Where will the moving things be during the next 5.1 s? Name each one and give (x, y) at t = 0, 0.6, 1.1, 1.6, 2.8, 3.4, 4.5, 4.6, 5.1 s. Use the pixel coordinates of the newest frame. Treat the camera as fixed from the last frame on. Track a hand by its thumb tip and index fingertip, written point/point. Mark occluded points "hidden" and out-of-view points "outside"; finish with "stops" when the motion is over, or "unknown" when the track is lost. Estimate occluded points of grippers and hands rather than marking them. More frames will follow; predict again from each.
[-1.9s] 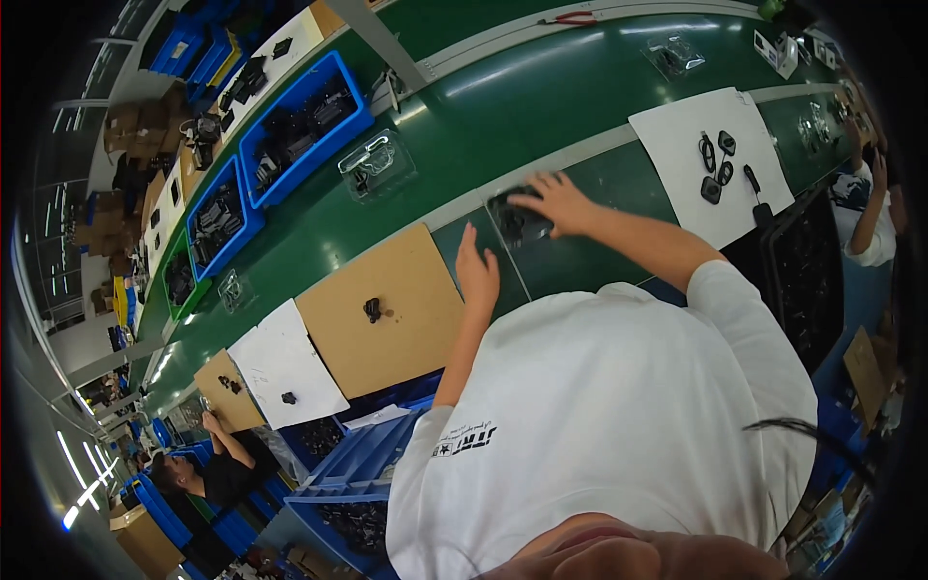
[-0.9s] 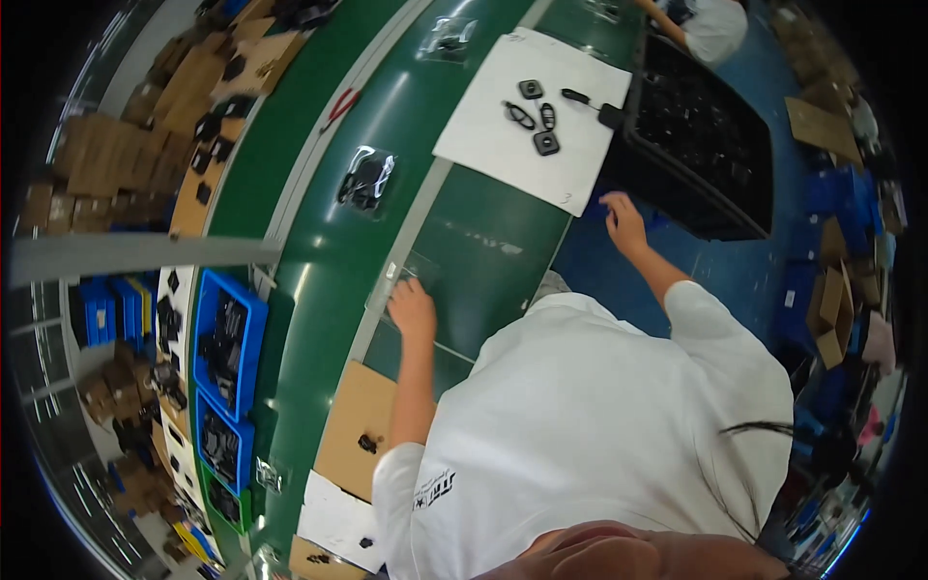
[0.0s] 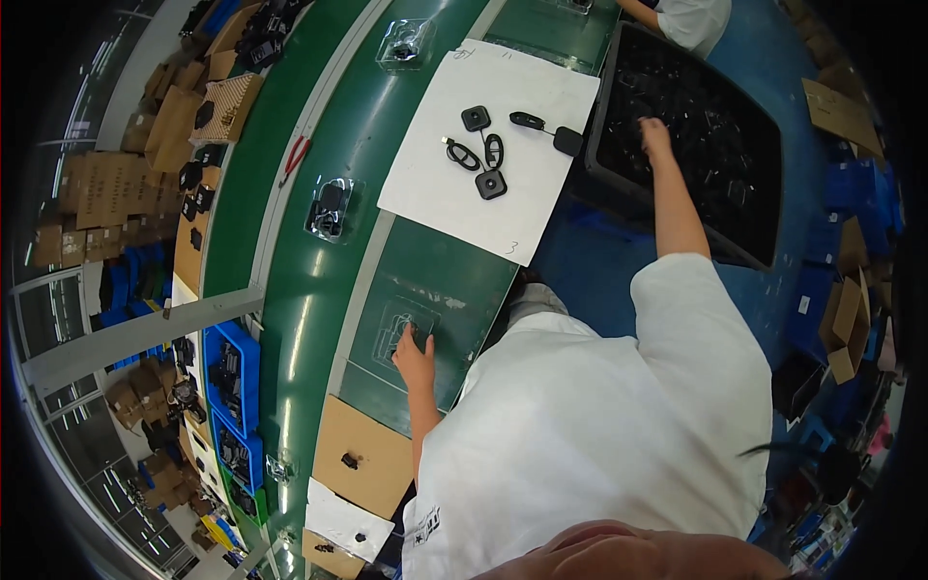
black square charger with coiled cable: (648, 126) (435, 296) (387, 355) (407, 347) (410, 320) stops
left hand: (428, 340)/(409, 326) (451, 312)/(412, 284) (376, 368)/(380, 350) (372, 372)/(364, 360) (411, 354)/(394, 335) (398, 330)/(381, 320) (397, 340)/(394, 336) (397, 337)/(393, 334) (396, 334)/(391, 328)
right hand: (633, 125)/(630, 123) (449, 218)/(437, 217) (413, 313)/(395, 296) (409, 357)/(391, 334) (428, 326)/(405, 309) stops

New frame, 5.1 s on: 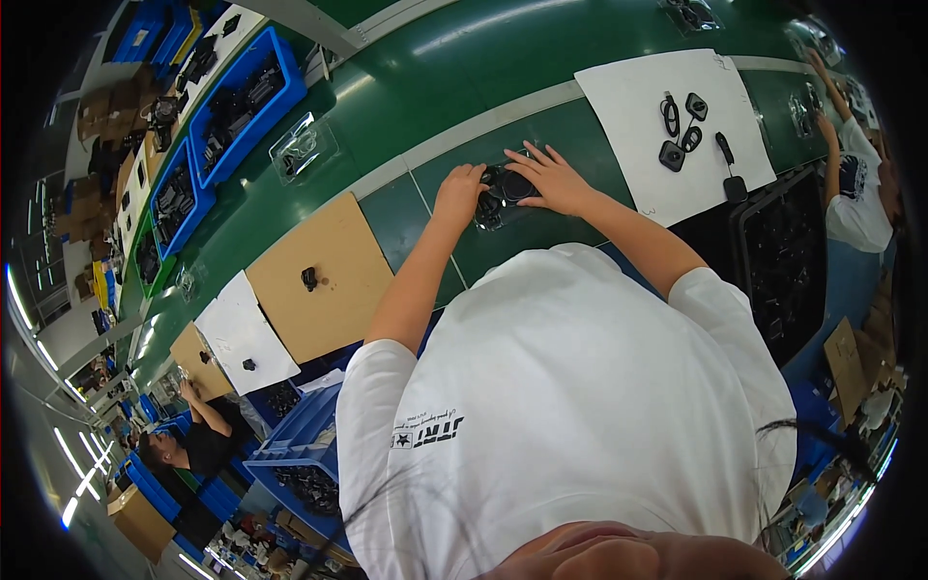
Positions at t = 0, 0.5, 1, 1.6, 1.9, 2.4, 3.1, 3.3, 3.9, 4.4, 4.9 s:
black square charger with coiled cable: (512, 187) (510, 186) (508, 192) (502, 181) (502, 182) (499, 184) (503, 184) (504, 179) (503, 192) stops
left hand: (483, 186)/(483, 177) (482, 184)/(484, 172) (485, 190)/(492, 172) (487, 188)/(482, 178) (485, 180)/(480, 183) (486, 197)/(484, 175) (487, 197)/(484, 174) (486, 195)/(482, 174) (468, 195)/(462, 185) stops
right hand: (522, 200)/(510, 165) (521, 201)/(508, 165) (523, 205)/(503, 173) (530, 214)/(504, 185) (530, 217)/(507, 185) (531, 220)/(511, 188) (515, 197)/(507, 154) (499, 181)/(500, 152) (496, 187)/(490, 174) stops

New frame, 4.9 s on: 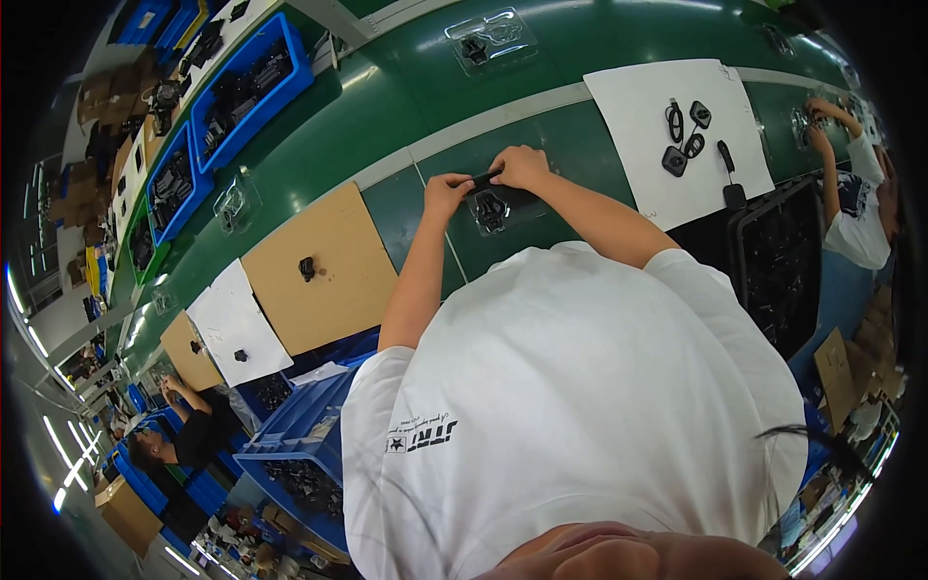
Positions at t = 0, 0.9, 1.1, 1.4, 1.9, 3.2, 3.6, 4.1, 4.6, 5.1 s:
clear plastic blister tray: (506, 202) (506, 202) (506, 202) (506, 202) (506, 202) (496, 140) (495, 131) (486, 133) (489, 141) (488, 26)
black square charger with coiled cable: (500, 188) (499, 190) (499, 191) (500, 191) (506, 186) (496, 129) (497, 124) (493, 135) (493, 138) (493, 17)
left hand: (469, 184)/(467, 181) (461, 191)/(463, 187) (463, 194)/(462, 189) (463, 192)/(460, 189) (468, 192)/(466, 188) (498, 170)/(510, 148) (512, 141)/(513, 126) (511, 143)/(512, 132) (495, 146)/(485, 142) (476, 103)/(480, 85)

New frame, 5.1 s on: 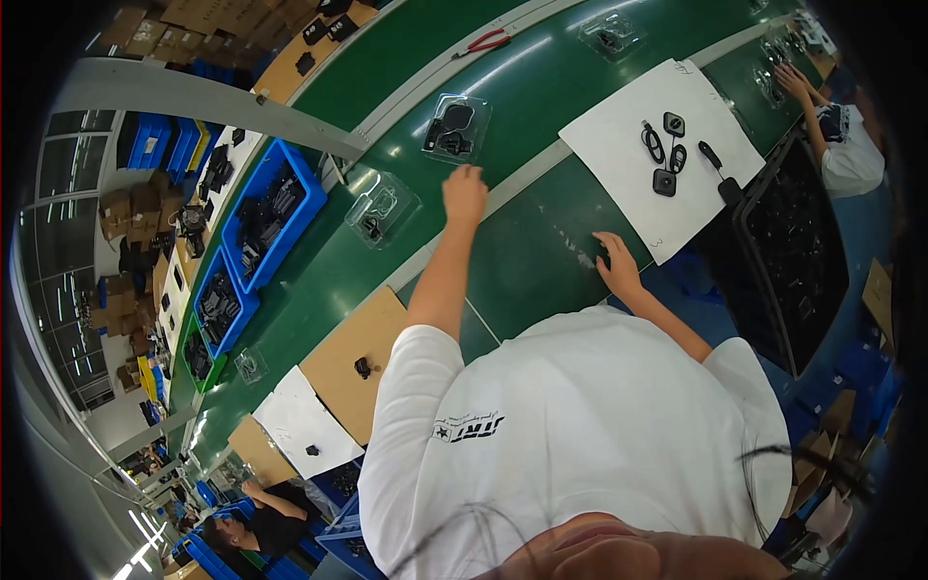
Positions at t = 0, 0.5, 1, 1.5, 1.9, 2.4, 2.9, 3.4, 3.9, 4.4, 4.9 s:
clear plastic blister tray: (381, 209) (400, 208) (553, 255) (544, 252) (538, 252) (528, 249) (521, 250) (526, 246) (517, 248) (513, 246) (527, 246)
black square charger with coiled cable: hidden hidden hidden hidden hidden (794, 309) (833, 312) (760, 159) (703, 139) stops
black square charger with coiled cable: hidden hidden hidden hidden hidden hidden hidden hidden hidden (834, 340) (844, 237)
left hand: (479, 185)/(477, 167) (413, 208)/(404, 194) (540, 273)/(541, 247) (530, 277)/(531, 252) (527, 278)/(528, 253) (520, 275)/(521, 249) (520, 273)/(521, 247) (526, 276)/(527, 249) (522, 275)/(524, 248) (522, 274)/(525, 247) (560, 258)/(558, 236)
right hand: (602, 260)/(598, 235) (610, 289)/(606, 268) (746, 256)/(750, 244) (771, 221)/(778, 213) (795, 242)/(800, 241) (792, 300)/(800, 309) (831, 296)/(844, 314) (752, 163)/(777, 156) (780, 248)/(787, 242) (837, 334)/(831, 335) (851, 237)/(847, 221)

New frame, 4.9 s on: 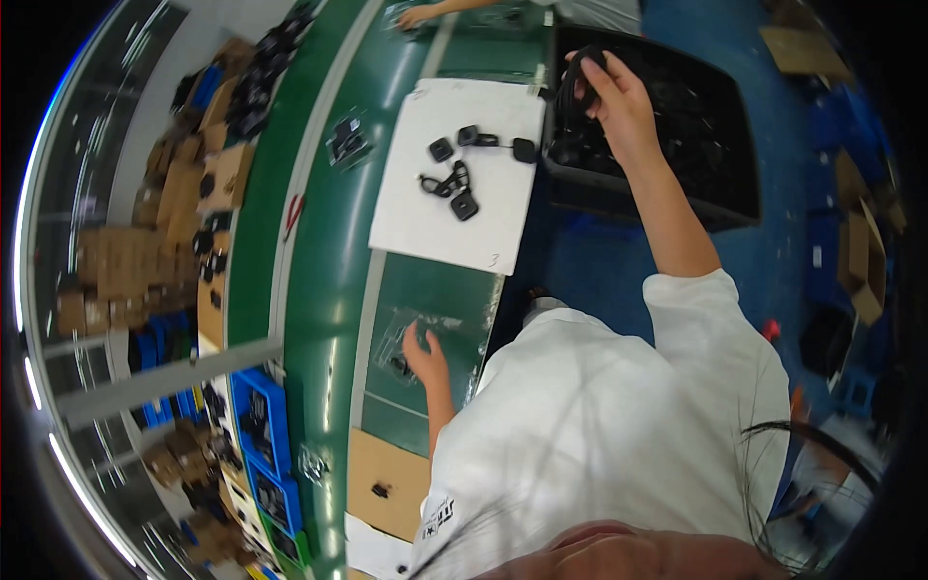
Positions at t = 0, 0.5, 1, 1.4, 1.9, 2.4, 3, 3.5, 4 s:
clear plastic blister tray: (405, 345) (391, 360) stops
black square charger with coiled cable: (583, 80) (423, 382) (452, 378) (434, 344) (416, 332) stops
left hand: (432, 335)/(418, 322) (375, 344)/(390, 317) (435, 385)/(456, 380) (400, 388)/(418, 380) (386, 345)/(382, 337) (397, 336)/(391, 332) (401, 345)/(401, 341) stops
right hand: (587, 67)/(569, 61) (439, 387)/(415, 394) (465, 372)/(437, 374) (450, 354)/(437, 343) (430, 337)/(402, 324) (428, 340)/(403, 322) (437, 337)/(413, 325) (436, 333)/(407, 324) (437, 331)/(401, 312)

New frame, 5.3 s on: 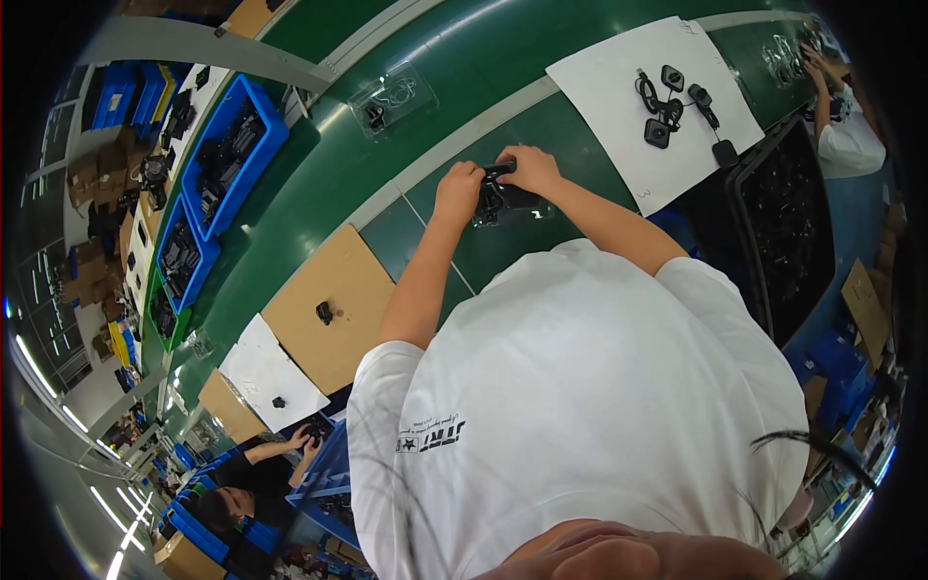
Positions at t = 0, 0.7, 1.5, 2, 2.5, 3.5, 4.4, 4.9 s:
left hand: (479, 178)/(480, 176) (482, 178)/(474, 168) (480, 183)/(479, 169) (475, 183)/(474, 169) (486, 182)/(490, 175) (490, 176)/(493, 172) (494, 203)/(500, 181) (512, 212)/(503, 185)
right hand: (504, 181)/(503, 161) (502, 175)/(500, 164) (532, 226)/(510, 174) (535, 223)/(510, 174) (536, 222)/(510, 174) (532, 223)/(510, 169) (527, 217)/(514, 187) (532, 215)/(516, 191)

